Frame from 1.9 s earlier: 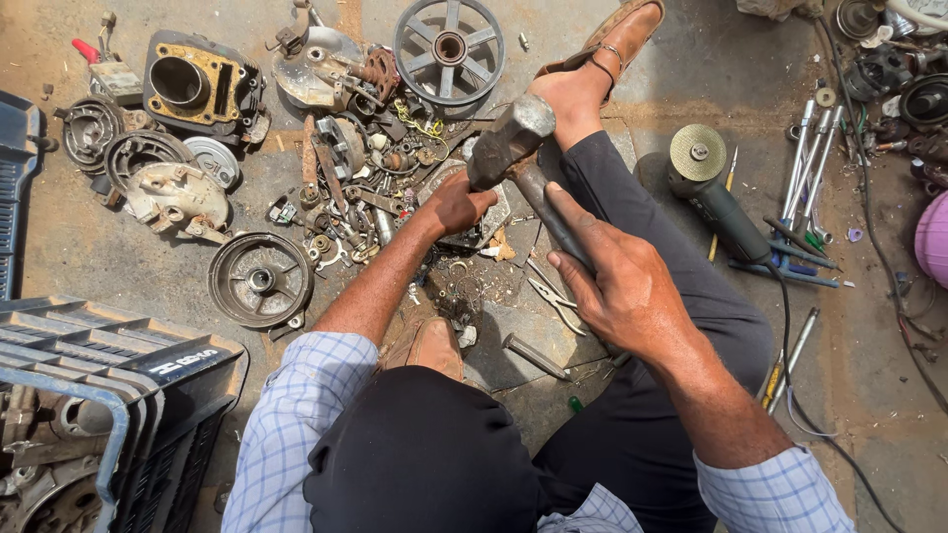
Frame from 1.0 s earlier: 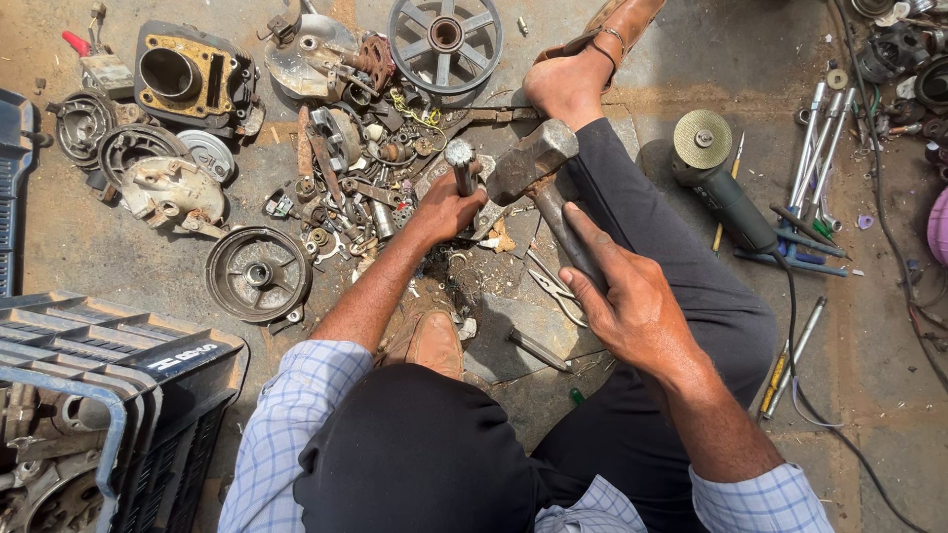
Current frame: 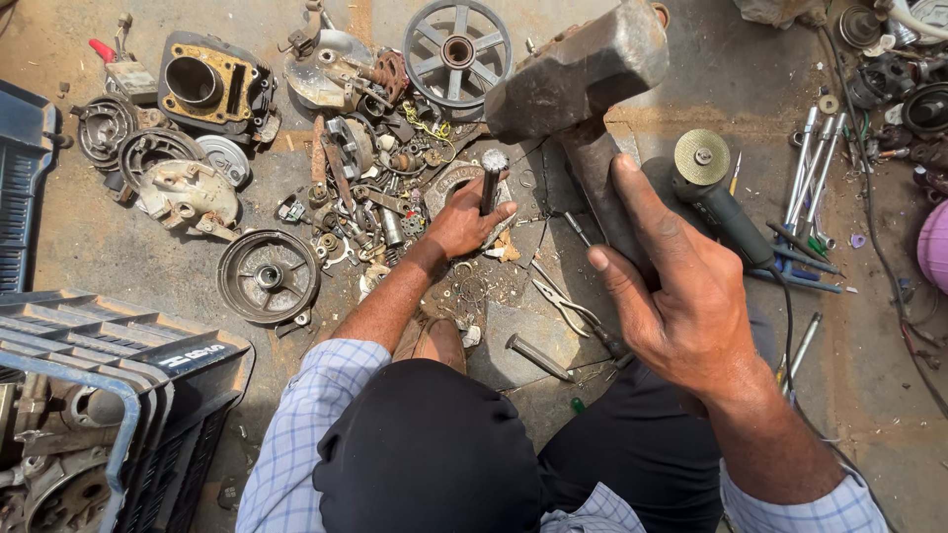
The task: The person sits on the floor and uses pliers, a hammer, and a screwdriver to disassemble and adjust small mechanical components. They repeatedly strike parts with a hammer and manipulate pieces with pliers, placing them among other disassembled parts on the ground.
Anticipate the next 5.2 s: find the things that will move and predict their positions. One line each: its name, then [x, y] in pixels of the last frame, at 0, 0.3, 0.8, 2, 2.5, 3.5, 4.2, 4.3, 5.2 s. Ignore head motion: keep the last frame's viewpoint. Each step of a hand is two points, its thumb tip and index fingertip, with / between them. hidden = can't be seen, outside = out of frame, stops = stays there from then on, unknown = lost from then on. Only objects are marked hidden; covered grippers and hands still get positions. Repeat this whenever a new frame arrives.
steel hammer: [590, 136] [512, 194] [536, 197] [540, 304] [521, 313] [480, 312] stops
steel chisel: [490, 181] [489, 182] [487, 183] [397, 189] [397, 299] [416, 334] stops
flat metal plate with holes: hidden hidden hidden [484, 221] [484, 221] [434, 183] [352, 106] stops
left hand: [519, 205]/[507, 171] [519, 215]/[511, 190] [518, 222]/[500, 207] [430, 178]/[441, 170] [415, 278]/[439, 293] [429, 306]/[458, 322] [429, 304]/[457, 321] [430, 305]/[458, 324] [444, 326]/[457, 329]
right hand: [592, 257]/[620, 171] [542, 272]/[539, 203] [562, 284]/[570, 214] [525, 318]/[544, 288] [512, 330]/[537, 325] [461, 204]/[440, 154] [450, 130]/[449, 76] [479, 149]/[484, 103] [474, 224]/[474, 172]

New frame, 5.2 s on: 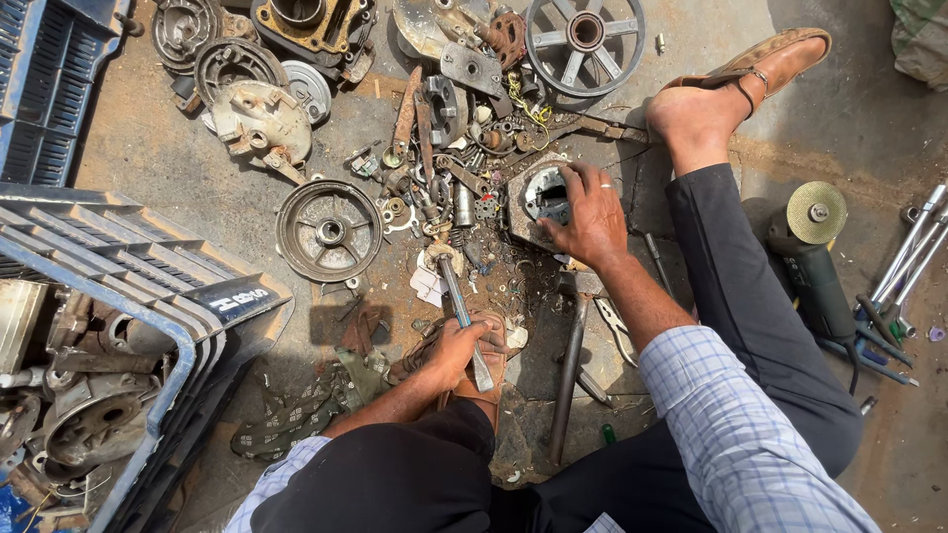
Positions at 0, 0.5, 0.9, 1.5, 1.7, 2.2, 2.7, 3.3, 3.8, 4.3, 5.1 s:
steel chisel: [464, 318] [455, 314] hidden hidden hidden hidden hidden hidden hidden hidden [455, 339]
crescent-shaped metal clutch shoe: [539, 195] [538, 200] [529, 231] [504, 288] [501, 295] [498, 299] [497, 291] [484, 282] [496, 290] [497, 297] [443, 294]
left hand: [490, 319]/[500, 324] [469, 331]/[466, 328] [485, 297]/[475, 283] [499, 292]/[496, 292] [494, 293]/[488, 278] [495, 298]/[489, 277] [492, 279]/[476, 283] [484, 285]/[492, 277] [485, 293]/[490, 283] [479, 293]/[489, 286] [431, 291]/[441, 282]
right hand: [548, 222]/[565, 167] [550, 234]/[540, 163] [519, 262]/[557, 184] [515, 302]/[544, 241] [538, 280]/[535, 264] [542, 283]/[538, 270] [518, 291]/[535, 271] [504, 311]/[505, 284] [512, 320]/[524, 287] [550, 267]/[542, 262] [590, 216]/[601, 214]

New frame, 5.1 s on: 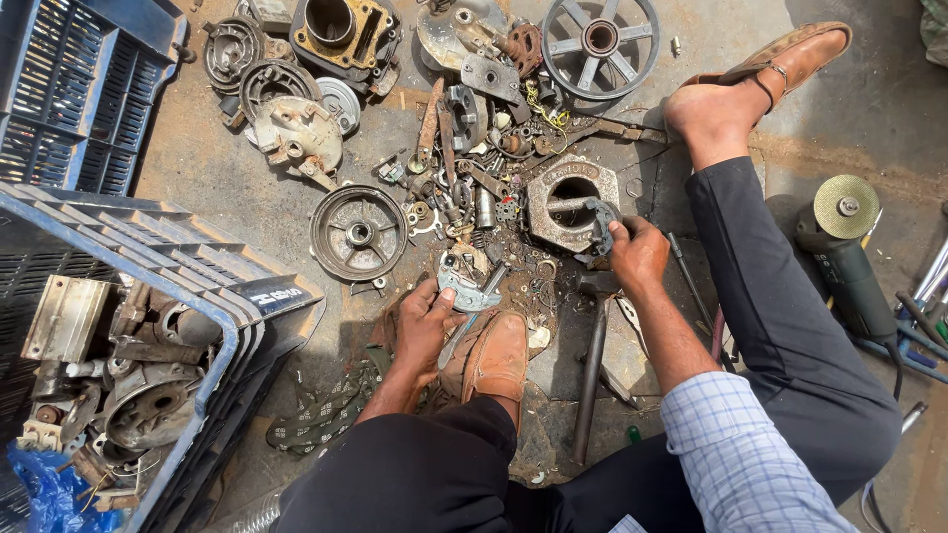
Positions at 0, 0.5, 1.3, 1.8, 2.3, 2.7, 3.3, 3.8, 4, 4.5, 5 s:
crescent-shaped metal clutch shoe: [601, 225] [603, 228] [605, 223] [605, 223] [605, 223] [605, 223] [605, 223] [604, 212] [625, 225] [658, 281] [663, 293]
crescent-shaped metal clutch shoe: [465, 293] [487, 297] [502, 297] [498, 282] [492, 286] [484, 279] [445, 273] [456, 287] [460, 289] [467, 284] [496, 292]
left hand: [454, 291]/[464, 283] [469, 291]/[479, 286] [492, 294]/[498, 286] [493, 301]/[486, 280] [491, 304]/[483, 283] [470, 293]/[459, 279] [436, 285]/[425, 276] [449, 296]/[438, 285] [455, 298]/[447, 288] [461, 293]/[453, 282] [481, 297]/[483, 277]
right hand: [610, 216]/[620, 215] [613, 228]/[626, 212] [536, 306]/[532, 301] [523, 281]/[524, 267] [513, 276]/[516, 279] [516, 287]/[515, 293] [545, 249]/[547, 238] [593, 223]/[623, 212] [616, 232]/[643, 224] [648, 287]/[674, 278] [535, 289]/[516, 325]

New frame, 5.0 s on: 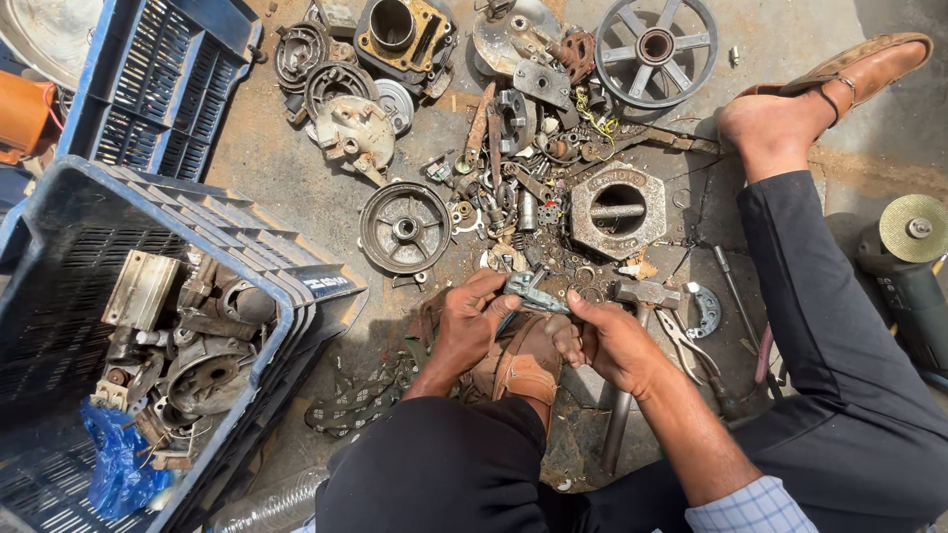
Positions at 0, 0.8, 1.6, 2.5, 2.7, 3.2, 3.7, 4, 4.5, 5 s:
steel chisel: [512, 308] [512, 308] [512, 308] [521, 310] [486, 286] [464, 261] [465, 253] [460, 268] stops
crescent-shaped metal clutch shoe: [536, 295] [551, 272] [603, 263] [669, 298] [659, 291] [652, 298] [651, 301] [646, 300] [701, 285] [654, 302]
white paper scrap: [489, 277] [489, 277] [489, 277] [489, 277] [489, 277] [489, 277] [498, 261] [449, 114] stops
left hand: [521, 298]/[523, 279] [514, 290]/[525, 283] [499, 315]/[485, 304] [505, 312]/[495, 297] [489, 291]/[474, 284] [468, 277]/[463, 255] [476, 243]/[475, 240] [445, 205]/[423, 182] [510, 317]/[508, 300] [586, 357]/[585, 337]
right hand: [575, 294]/[554, 329] [586, 292]/[572, 291] [617, 290]/[618, 273] [675, 315]/[676, 305] [667, 309]/[668, 301] [661, 315]/[660, 308] [657, 315]/[660, 308] [653, 316]/[654, 308] [703, 304]/[702, 298] [664, 320]/[653, 315]

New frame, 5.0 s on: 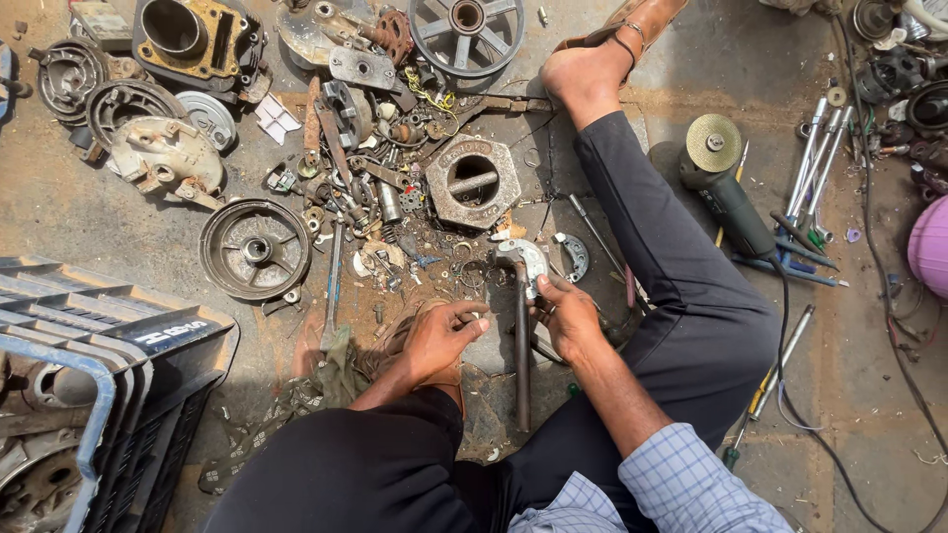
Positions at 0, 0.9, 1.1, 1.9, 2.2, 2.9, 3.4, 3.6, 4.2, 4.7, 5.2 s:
crescent-shaped metal clutch shoe: [529, 261] [449, 286] [442, 286] [428, 289] [418, 262] [422, 217] [430, 234] [427, 232] [460, 255] [460, 252] [456, 243]
red-handled pliers: [631, 287] [631, 282] [631, 281] [598, 241] [578, 217] [516, 291] [492, 300] [492, 305] [480, 312] [487, 309] [491, 305]
left hand: [480, 329]/[477, 310] [458, 302]/[462, 305] [452, 301]/[458, 307] [440, 292]/[447, 292] [431, 272]/[437, 268] [425, 258]/[421, 247] [411, 272]/[402, 257] [405, 277]/[402, 262] [423, 293]/[427, 280] [434, 268]/[431, 261] [427, 256]/[428, 253]
right hand: [540, 274]/[532, 272] [569, 264]/[604, 254] [592, 261]/[631, 250] [559, 13]/outside [577, 92]/[599, 66] [518, 306]/[500, 310] [493, 333]/[483, 314] [494, 342]/[484, 320] [482, 347]/[469, 332] [481, 341]/[488, 341] [492, 340]/[487, 345]

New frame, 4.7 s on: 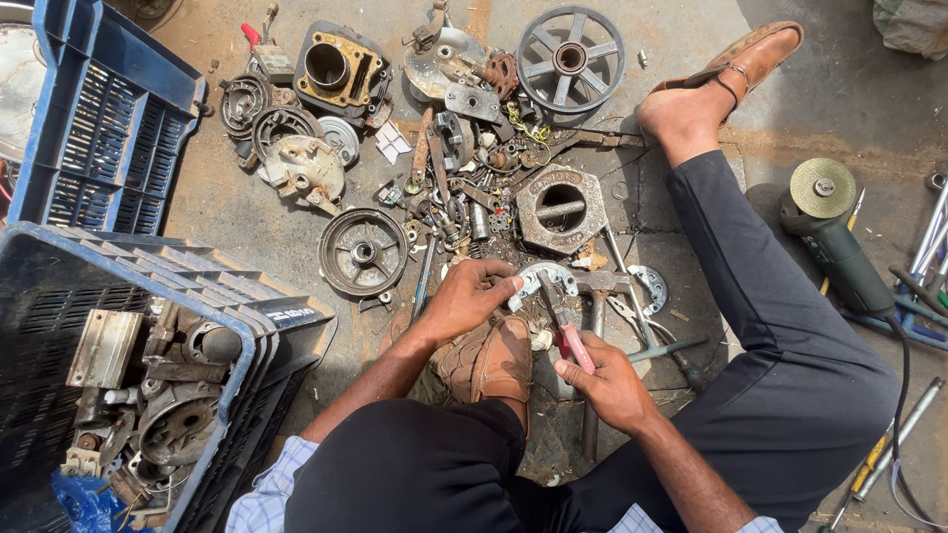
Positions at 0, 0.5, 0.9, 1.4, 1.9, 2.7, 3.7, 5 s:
steel hammer: [597, 314] [597, 314] [597, 314] [597, 314] [597, 314] [597, 314] [598, 320] [566, 239]
crescent-shaped metal clutch shoe: [544, 275] [540, 266] [525, 254] [537, 263] [536, 265] [514, 231] [514, 232] [523, 231]
red-handled pliers: [566, 332] [570, 329] [553, 350] [555, 350] [547, 339] [547, 319] [498, 283] [515, 280]
left hand: [518, 288]/[515, 281] [512, 276]/[512, 274] [498, 265]/[506, 271] [511, 275]/[514, 280] [513, 277]/[512, 275] [538, 309]/[557, 317] [501, 314]/[494, 284] [505, 308]/[507, 289]
right hand: [556, 363]/[561, 366] [566, 364]/[560, 370] [559, 389]/[556, 400] [556, 390]/[552, 386] [545, 377]/[545, 379] [562, 330]/[537, 330] [583, 338]/[612, 341] [582, 269]/[592, 289]

